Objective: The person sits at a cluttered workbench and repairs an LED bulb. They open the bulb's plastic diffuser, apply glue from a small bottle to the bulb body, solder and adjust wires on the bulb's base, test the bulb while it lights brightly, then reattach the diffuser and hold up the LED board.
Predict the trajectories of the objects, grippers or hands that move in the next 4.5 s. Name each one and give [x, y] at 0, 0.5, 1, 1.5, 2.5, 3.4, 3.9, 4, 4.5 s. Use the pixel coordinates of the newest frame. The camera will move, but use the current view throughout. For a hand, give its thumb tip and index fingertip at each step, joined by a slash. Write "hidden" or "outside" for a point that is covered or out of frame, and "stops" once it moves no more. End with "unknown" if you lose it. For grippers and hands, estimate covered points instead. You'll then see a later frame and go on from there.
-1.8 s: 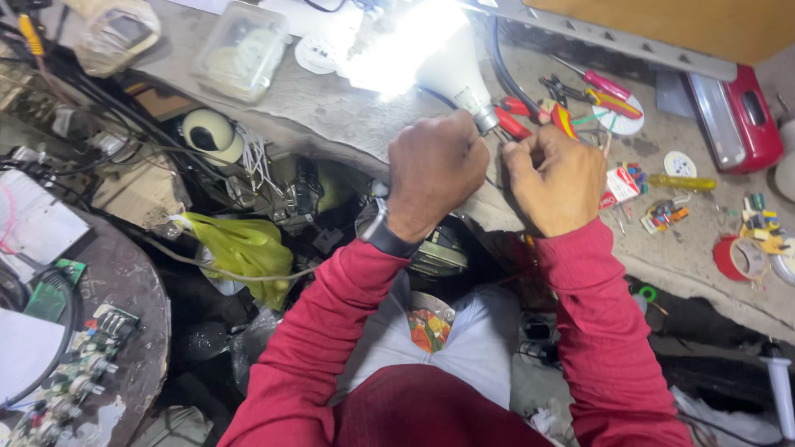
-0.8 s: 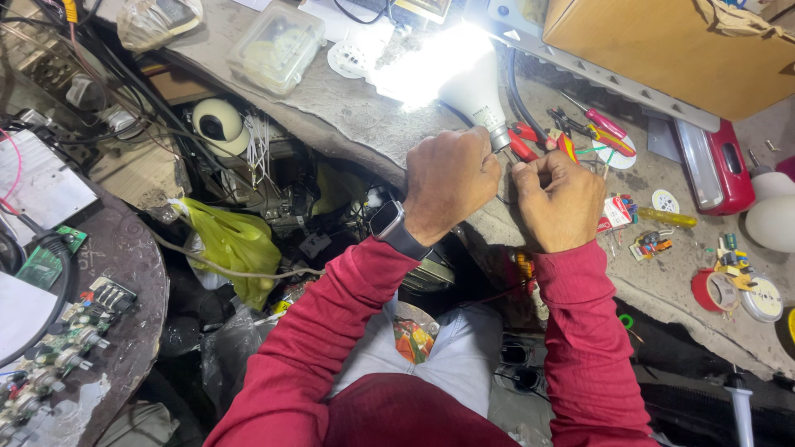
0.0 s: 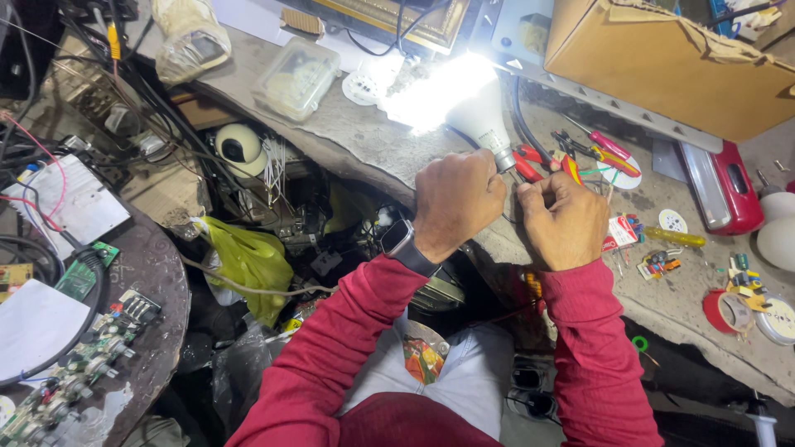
beige test cable with red and green leads: [280, 292] [278, 291] [297, 278] [301, 275] [283, 288] [288, 284] [284, 302] [285, 303] [326, 290]
left hand: [497, 173]/[486, 178] [495, 171]/[484, 176] [486, 174]/[476, 179] [487, 176]/[476, 181] [502, 172]/[488, 177] [497, 174]/[482, 179] [506, 183]/[493, 189] [520, 201]/[507, 206] [692, 434]/[669, 426]
right hand: [526, 187]/[535, 195] [523, 186]/[531, 193] [516, 187]/[523, 197] [513, 191]/[522, 199] [526, 191]/[536, 196] [521, 189]/[531, 197] [555, 196]/[558, 206] [578, 218]/[579, 224] [573, 420]/[560, 394]

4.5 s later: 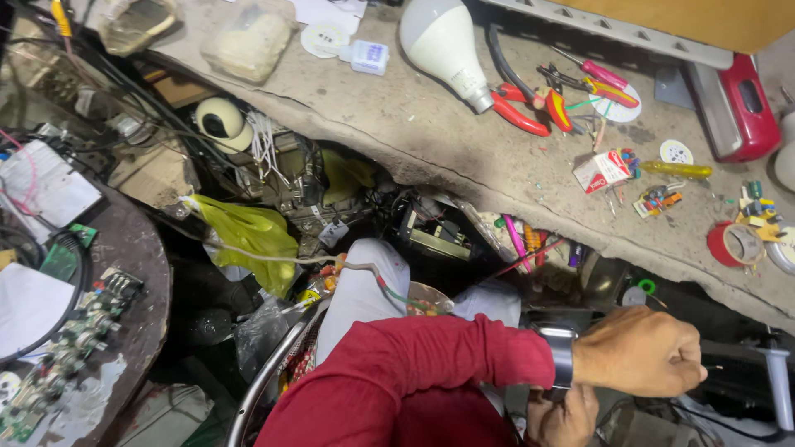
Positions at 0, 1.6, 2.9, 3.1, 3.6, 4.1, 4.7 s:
large white LED bulb: [443, 47] [443, 47] [462, 57] [464, 58] [460, 19] [444, 33] [493, 81]
beige test cable with red and green leads: [323, 260] [364, 314] stops
left hand: [704, 376]/[680, 370] [157, 183]/[130, 160] [366, 243]/[363, 235] [358, 190]/[351, 181] [394, 94]/[392, 79] [422, 107]/[422, 88] [430, 151]/[404, 105]
right hand: [583, 371]/[569, 347] [528, 350]/[549, 336] [492, 86]/[533, 46] [463, 89]/[511, 34] [425, 46]/outside [424, 60]/outside [544, 64]/[509, 29]

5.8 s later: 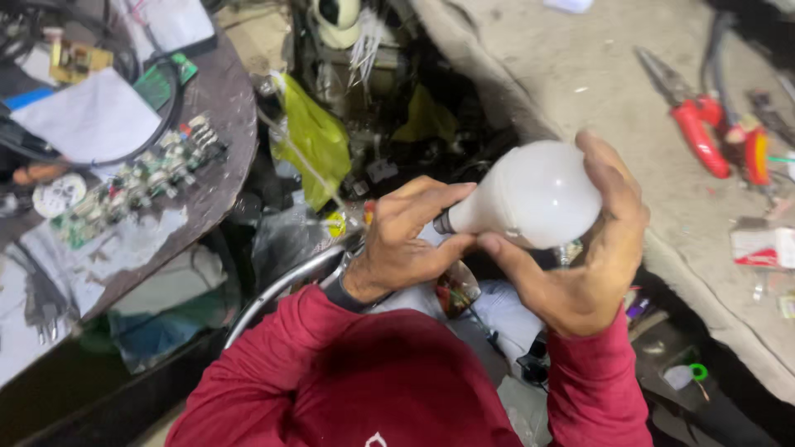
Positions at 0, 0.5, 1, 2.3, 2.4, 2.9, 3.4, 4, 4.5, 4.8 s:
large white LED bulb: [528, 199] [455, 250] [451, 205] [326, 126] [324, 131] hidden hidden hidden hidden hidden
small glue bottle: [569, 5] [569, 5] [569, 5] [569, 5] [569, 5] [569, 5] [569, 5] outside outside outside
yellow-green plastic bag: [311, 143] [311, 143] [311, 125] [305, 131] [308, 134] [317, 138] stops
left hand: [472, 229]/[469, 177] [418, 252]/[426, 218] [349, 157]/[337, 124] [376, 199]/[373, 197] [377, 209]/[374, 205] [370, 207]/[363, 170] [377, 181]/[372, 149] [379, 223]/[382, 193] [363, 225]/[365, 194] [367, 226]/[373, 191]
right hand: [486, 236]/[600, 160] [486, 279]/[472, 230] [473, 225]/[458, 192] [299, 143]/[307, 81] [301, 146]/[307, 93] [358, 185]/[369, 156] [418, 255]/[426, 237] outside [574, 11]/outside [565, 18]/outside

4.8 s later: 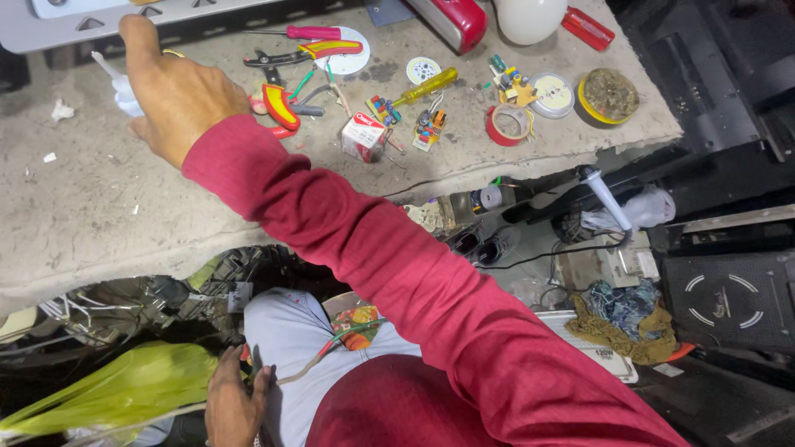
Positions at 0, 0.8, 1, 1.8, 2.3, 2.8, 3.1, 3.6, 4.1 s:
smaller white LED bulb: [530, 17] [571, 2] outside [318, 343] [310, 365] [338, 393] stops
small glue bottle: [124, 91] [146, 98] [146, 98] hidden hidden hidden hidden hidden hidden
left hand: [267, 363]/[237, 339] [243, 356]/[227, 339] [282, 342]/[255, 323] [360, 351]/[329, 341] [361, 365]/[348, 361] [377, 400]/[337, 385] [370, 407]/[347, 379] [377, 389]/[336, 378] [368, 384]/[334, 381]

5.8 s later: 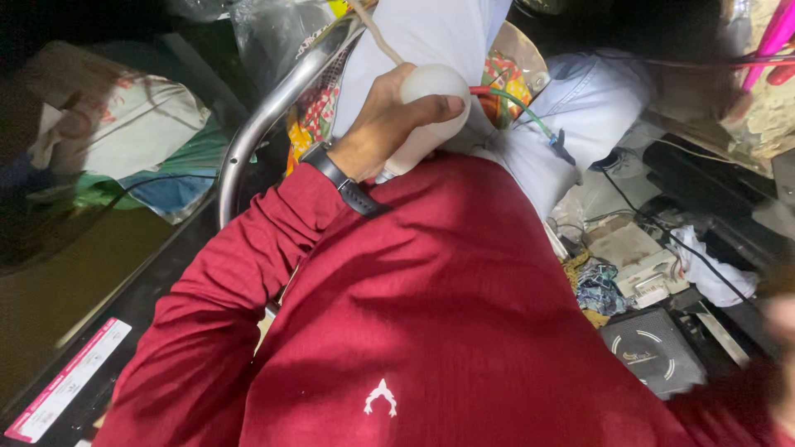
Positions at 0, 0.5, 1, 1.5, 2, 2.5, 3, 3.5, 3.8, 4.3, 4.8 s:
smaller white LED bulb: [430, 109] [435, 110] [445, 116] [437, 112] [436, 107] [438, 109] [437, 105] [435, 102] [437, 106] stops
yellow screwdriver: hidden [456, 144] [457, 148] [454, 153] hidden hidden hidden hidden hidden [436, 159] [439, 160]
left hand: [453, 105]/[445, 93] [456, 86]/[448, 90] [456, 92]/[449, 87] [447, 106]/[433, 78] [452, 102]/[435, 62] [460, 102]/[440, 57] [454, 96]/[435, 54] [457, 86]/[441, 44] [460, 94]/[443, 45] [466, 106]/[445, 48] [459, 113]/[439, 54]

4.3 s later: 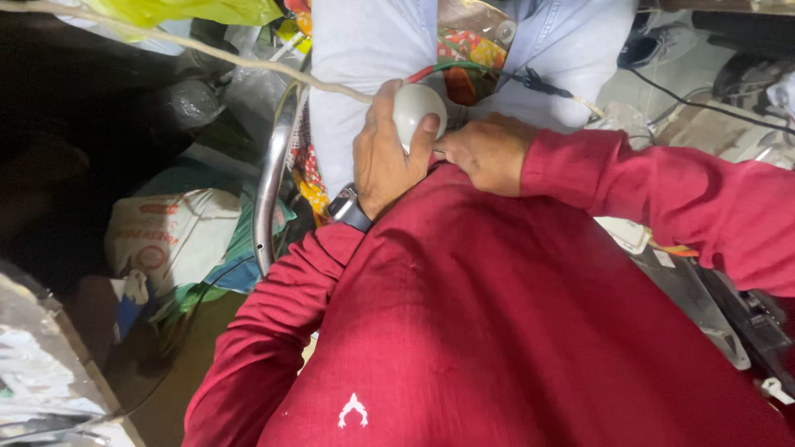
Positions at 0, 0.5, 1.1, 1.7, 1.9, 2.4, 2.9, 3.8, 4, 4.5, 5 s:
smaller white LED bulb: [419, 117] [416, 114] [415, 118] [421, 118] [419, 117] [420, 118] [419, 119] [400, 122] [401, 119] [386, 132] [390, 132]
yellow screwdriver: [440, 155] [442, 157] [444, 158] [441, 154] [442, 149] [449, 147] [453, 146] [424, 160] [418, 164] [457, 161] [426, 156]
left hand: [438, 102]/[398, 57] [437, 108]/[396, 64] [420, 110]/[399, 76] [454, 130]/[403, 66] [446, 130]/[400, 62] [431, 143]/[399, 67] [431, 142]/[410, 54] [434, 123]/[397, 86] [427, 117]/[401, 91] [384, 116]/[392, 102] [390, 116]/[399, 103]
right hand: [453, 164]/[434, 161] [440, 164]/[436, 165] [445, 174]/[438, 153] [448, 169]/[450, 151] [447, 167]/[443, 149] [450, 165]/[445, 147] [446, 164]/[447, 151] [432, 184]/[437, 158] [437, 188]/[439, 166] [474, 177]/[459, 155] [466, 176]/[440, 154]

